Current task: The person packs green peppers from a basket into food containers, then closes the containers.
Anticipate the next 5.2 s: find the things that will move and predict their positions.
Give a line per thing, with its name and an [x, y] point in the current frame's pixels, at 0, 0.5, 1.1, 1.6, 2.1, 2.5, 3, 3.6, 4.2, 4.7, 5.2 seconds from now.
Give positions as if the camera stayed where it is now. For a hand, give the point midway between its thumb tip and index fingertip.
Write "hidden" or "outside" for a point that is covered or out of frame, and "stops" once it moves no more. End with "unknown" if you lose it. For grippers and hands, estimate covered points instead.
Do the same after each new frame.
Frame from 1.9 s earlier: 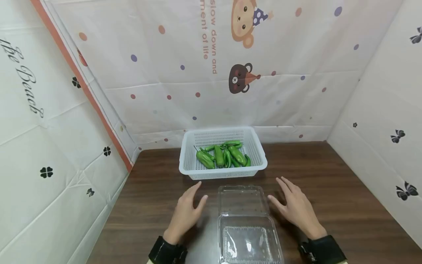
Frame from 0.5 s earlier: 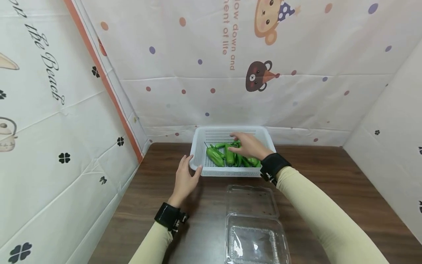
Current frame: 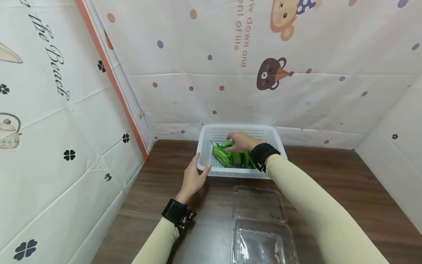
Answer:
large green pepper with long stem: [221, 156] [221, 156] [221, 159] [221, 158] [220, 152] [222, 145] [231, 144] [242, 157] [252, 174] [257, 190] [259, 203]
left hand: [205, 159] [204, 160] [204, 160] [204, 160] [203, 161] [205, 161] [214, 167] [228, 185] [239, 203] [245, 218] [249, 234]
right hand: [228, 145] [219, 147] [217, 155] [217, 156] [216, 150] [218, 143] [228, 142] [240, 155] [250, 174] [256, 191] [258, 204]

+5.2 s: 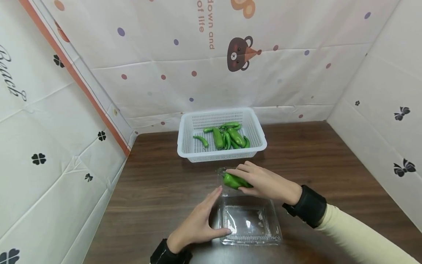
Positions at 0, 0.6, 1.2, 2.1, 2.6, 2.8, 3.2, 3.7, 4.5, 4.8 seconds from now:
large green pepper with long stem: [235, 182] [238, 190] [238, 193] [240, 195] [240, 200] [240, 203] [240, 208] stops
left hand: [228, 211] [231, 220] [230, 218] stops
right hand: [235, 183] [238, 191] [238, 194] [240, 197] [240, 202] [240, 203] [241, 208] stops

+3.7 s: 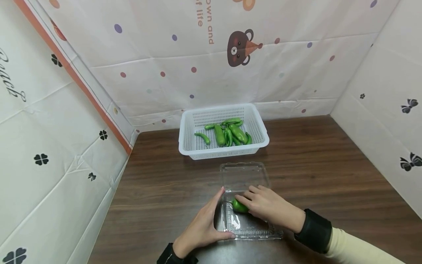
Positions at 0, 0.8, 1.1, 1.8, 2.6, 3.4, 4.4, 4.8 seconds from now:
left hand: [231, 213] [232, 213] [232, 213] [220, 192] [195, 149] [192, 143] [188, 146] [189, 147]
right hand: [244, 207] [244, 207] [244, 208] [230, 168] [218, 128] [218, 132] [218, 141] [217, 140]

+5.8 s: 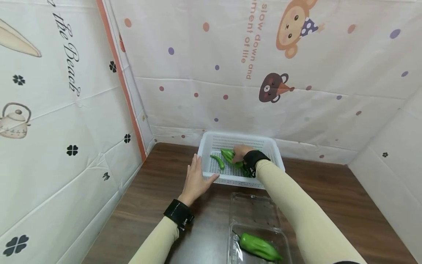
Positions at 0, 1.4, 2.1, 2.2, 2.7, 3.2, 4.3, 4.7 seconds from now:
large blunt green pepper: [230, 156] [245, 159] [255, 181] [256, 184] [261, 199] [264, 214] [266, 231] [261, 237]
left hand: [209, 166] [231, 181] [238, 204] [239, 207] [243, 223] [245, 237] [247, 245] [245, 245]
right hand: [237, 162] [250, 162] [262, 184] [263, 187] [269, 204] [272, 219] [274, 236] [268, 243]

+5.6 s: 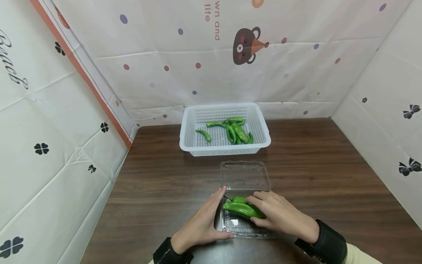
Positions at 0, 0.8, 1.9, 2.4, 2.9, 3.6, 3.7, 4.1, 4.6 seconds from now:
left hand: [230, 214] [231, 213] [231, 212] [232, 211] [232, 211] [233, 210] [233, 208] [229, 194] [213, 168]
right hand: [250, 213] [249, 215] [246, 212] [245, 213] [245, 212] [246, 213] [246, 212] [242, 199] [239, 161]

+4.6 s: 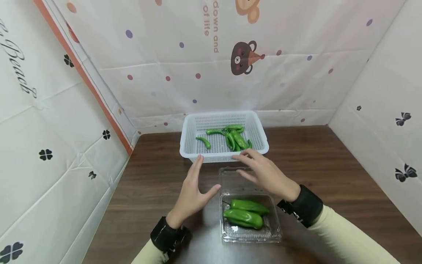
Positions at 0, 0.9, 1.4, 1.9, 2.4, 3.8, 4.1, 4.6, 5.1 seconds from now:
slender green peppers: [235, 128] [235, 128] [235, 128] [235, 128] [230, 132] [233, 132] [235, 130] [243, 129] [246, 126]
left hand: [212, 172] [194, 149] [190, 150] stops
right hand: [237, 166] [233, 129] [235, 130] [236, 130] [234, 131] [237, 131] [240, 124] [245, 120] [249, 118]

